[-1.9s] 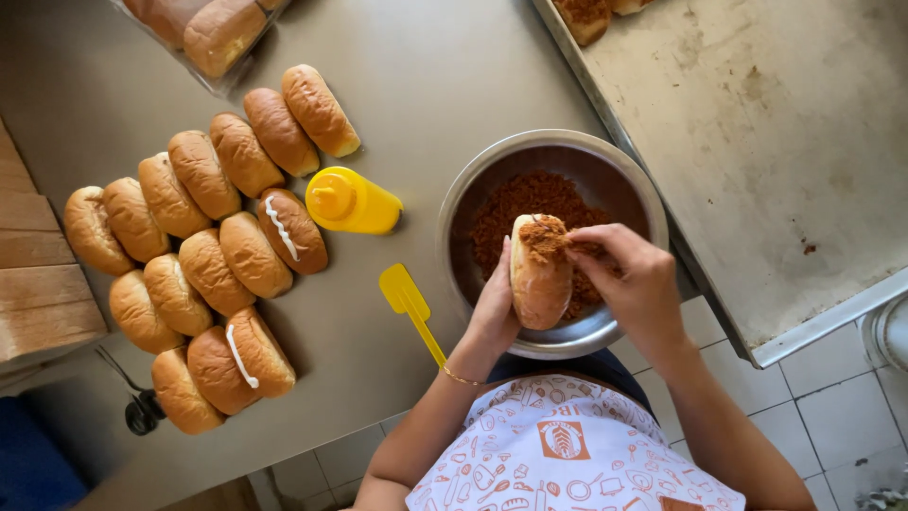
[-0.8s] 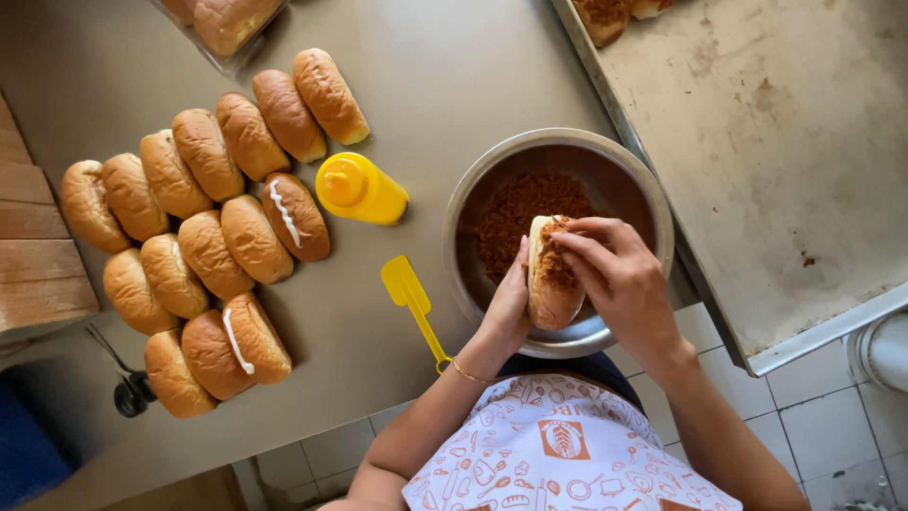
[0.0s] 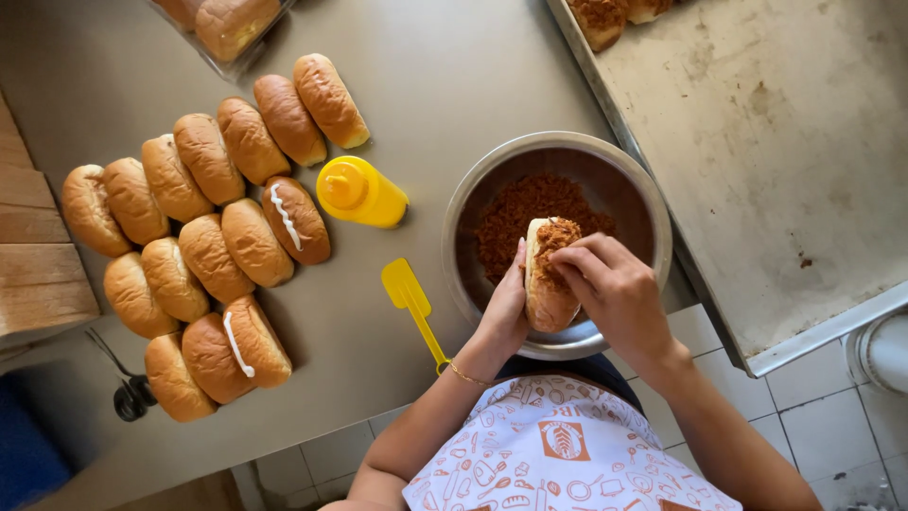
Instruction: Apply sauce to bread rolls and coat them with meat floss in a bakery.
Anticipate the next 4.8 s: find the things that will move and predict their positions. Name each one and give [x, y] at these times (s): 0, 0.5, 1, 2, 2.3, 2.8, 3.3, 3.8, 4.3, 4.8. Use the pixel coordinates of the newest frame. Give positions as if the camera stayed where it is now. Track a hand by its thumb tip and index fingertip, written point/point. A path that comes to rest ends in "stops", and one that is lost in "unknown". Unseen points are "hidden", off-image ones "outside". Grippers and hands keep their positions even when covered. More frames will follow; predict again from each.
bread roll with meat floss topping: [552, 274] [550, 275] [537, 269] [533, 265] [528, 260] [538, 263] [540, 261] [542, 263] [549, 276] [545, 281]
left hand: [522, 244]/[545, 235] [519, 245]/[543, 239] [503, 238]/[536, 235] [496, 237]/[534, 234] [492, 235]/[529, 232] [499, 233]/[536, 234] [502, 235]/[538, 236] [508, 233]/[537, 231] [518, 250]/[540, 237] [520, 250]/[545, 246]
right hand: [560, 265]/[553, 259] [556, 265]/[557, 256] [600, 225]/[609, 202] [559, 261]/[555, 252] [558, 270]/[554, 252] [580, 267]/[549, 233] [549, 279]/[545, 271] [540, 273]/[558, 259] [528, 264]/[566, 212] [547, 233]/[562, 190]

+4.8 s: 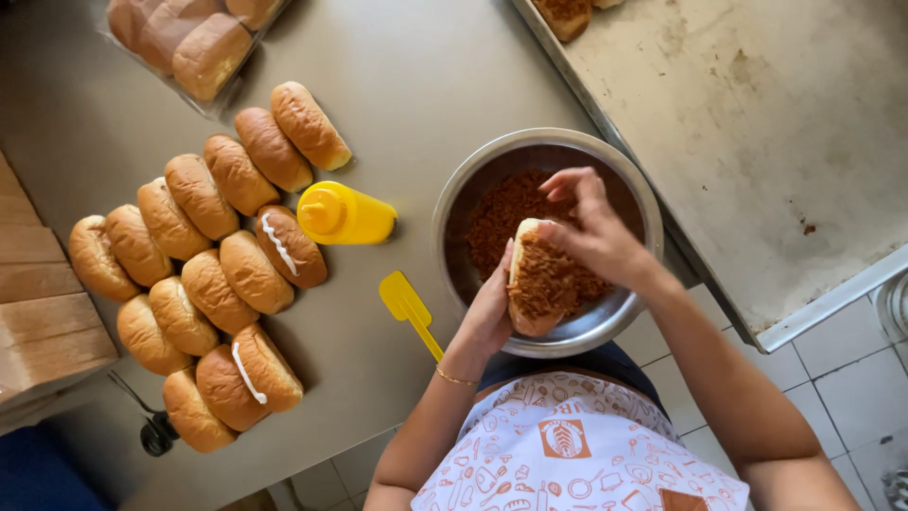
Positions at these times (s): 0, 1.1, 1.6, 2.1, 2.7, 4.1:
bread roll with meat floss topping: [541, 277] [523, 250] [531, 246] [531, 238] [532, 242] [536, 250]
left hand: [512, 248]/[539, 241] [483, 226]/[518, 218] [490, 225]/[528, 220] [489, 218]/[527, 220] [488, 211]/[527, 215] [493, 221]/[532, 220]
right hand: [534, 230]/[546, 185] [593, 281]/[586, 268] [565, 262]/[546, 241] [558, 269]/[546, 265] [562, 254]/[559, 253] [556, 270]/[558, 266]

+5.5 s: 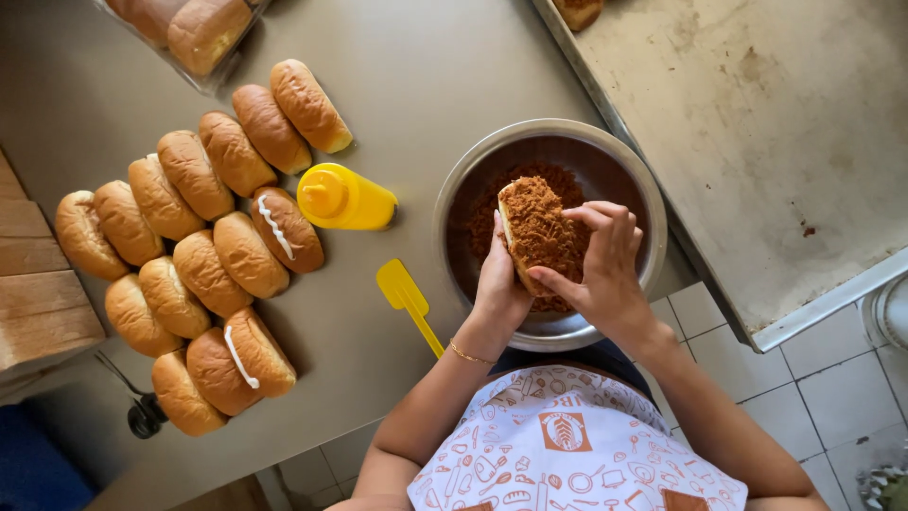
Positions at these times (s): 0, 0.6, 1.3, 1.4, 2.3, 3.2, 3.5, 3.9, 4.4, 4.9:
bread roll with meat floss topping: [538, 236] [535, 240] [540, 250] [541, 254] [549, 272] [515, 269] [516, 271] [517, 268] [525, 270] [533, 267]
left hand: [491, 208]/[534, 210] [490, 209]/[534, 212] [498, 215]/[541, 218] [502, 217]/[543, 225] [514, 243]/[533, 231] [484, 243]/[515, 243] [485, 247]/[514, 243] [481, 244]/[516, 241] [485, 238]/[525, 243] [490, 227]/[534, 238]
right hand: [526, 271]/[565, 215] [532, 280]/[577, 217] [536, 260]/[583, 205] [543, 260]/[585, 205] [540, 237]/[571, 185] [579, 265]/[576, 259] [567, 246]/[569, 236] [565, 249]/[559, 243] [563, 242]/[563, 238] [557, 228]/[583, 180]

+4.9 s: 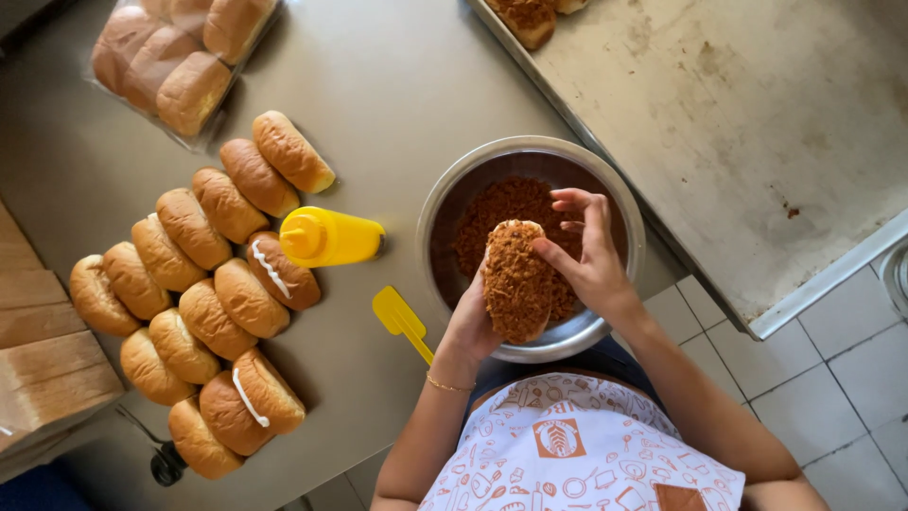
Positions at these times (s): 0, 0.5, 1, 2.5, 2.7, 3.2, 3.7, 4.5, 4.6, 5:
bread roll with meat floss topping: [518, 281] [519, 261] [520, 252] [541, 282] [540, 283] [524, 226] [541, 222] [523, 227] stops
left hand: [475, 245]/[520, 252] [480, 224]/[530, 235] [480, 219]/[530, 230] [506, 255]/[527, 238] [510, 254]/[531, 239] [473, 223]/[513, 206] [517, 240]/[490, 193] [461, 234]/[505, 194] [460, 234]/[504, 195] [461, 238]/[513, 198]
right hand: [532, 242]/[554, 194] [523, 271]/[561, 200] [517, 304]/[562, 217] [513, 245]/[533, 173] [514, 240]/[529, 171] [535, 301]/[594, 239] [554, 282]/[625, 217] [533, 301]/[577, 231] [530, 310]/[553, 240] [528, 310]/[531, 254]

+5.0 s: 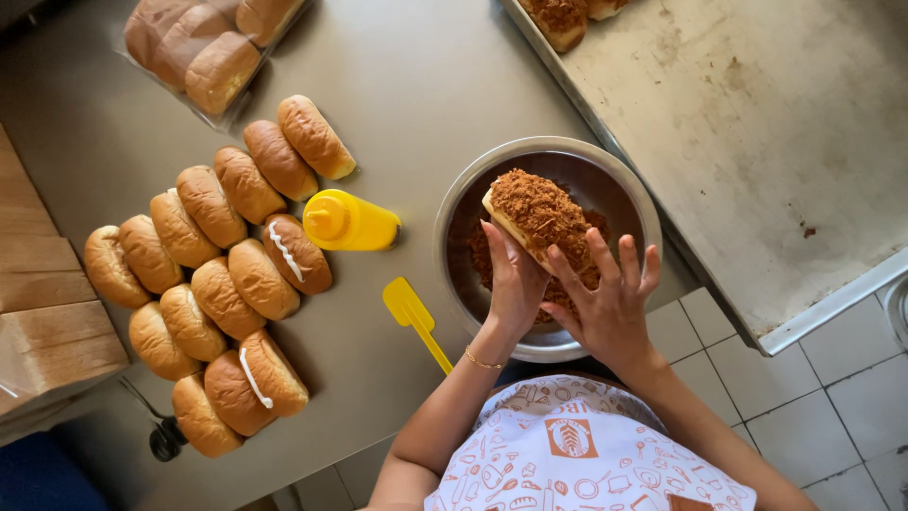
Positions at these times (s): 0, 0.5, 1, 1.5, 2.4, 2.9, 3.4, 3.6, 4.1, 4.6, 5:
bread roll with meat floss topping: [541, 224] [540, 230] [536, 227] [537, 229] [554, 221] [555, 218] [558, 216] [558, 236] [561, 274] [542, 234] [559, 234]
left hand: [482, 231]/[532, 195] [479, 242]/[517, 199] [477, 226]/[513, 191] [473, 222]/[506, 194] [512, 236]/[507, 199] [548, 258]/[503, 199] [528, 274]/[504, 199] [468, 217]/[511, 208] [523, 255]/[546, 243] [512, 249]/[510, 211] [507, 247]/[520, 204]
right hand: [541, 307]/[549, 252] [536, 307]/[532, 248] [544, 322]/[542, 265] [554, 308]/[559, 244] [567, 281]/[654, 215] [574, 275]/[660, 202] [584, 277]/[668, 190] [614, 280]/[666, 162] [623, 262]/[593, 157] [553, 316]/[590, 249] [552, 298]/[606, 256]

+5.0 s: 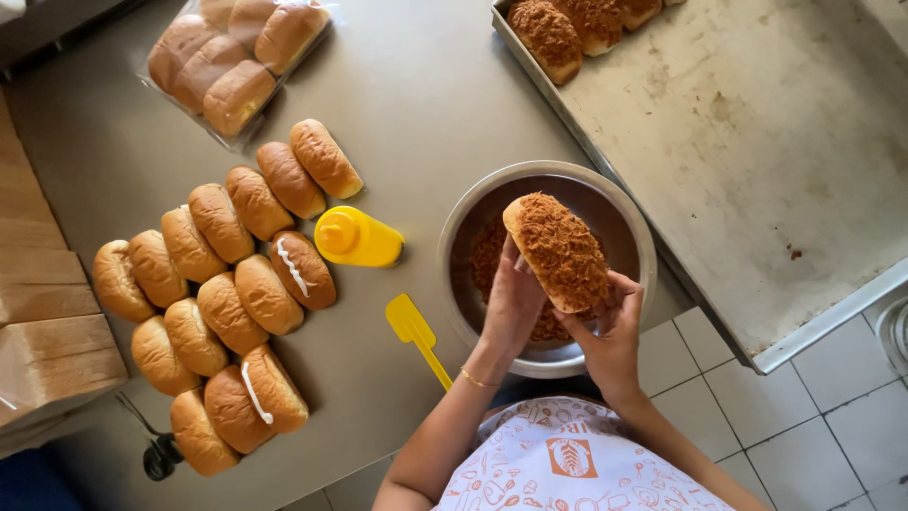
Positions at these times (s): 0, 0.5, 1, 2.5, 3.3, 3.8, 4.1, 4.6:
bread roll with meat floss topping: [556, 253] [555, 268] [604, 252] outside outside stops
left hand: [506, 264]/[518, 224] [530, 271]/[516, 234] [539, 246]/[567, 216] [737, 24]/[733, 26] [746, 5]/[732, 6] [751, 16]/[733, 11] [774, 21]/[754, 6] [647, 140]/[627, 117]
right hand: [550, 315]/[601, 275] [558, 320]/[601, 287] [603, 308]/[651, 277] outside outside outside outside outside

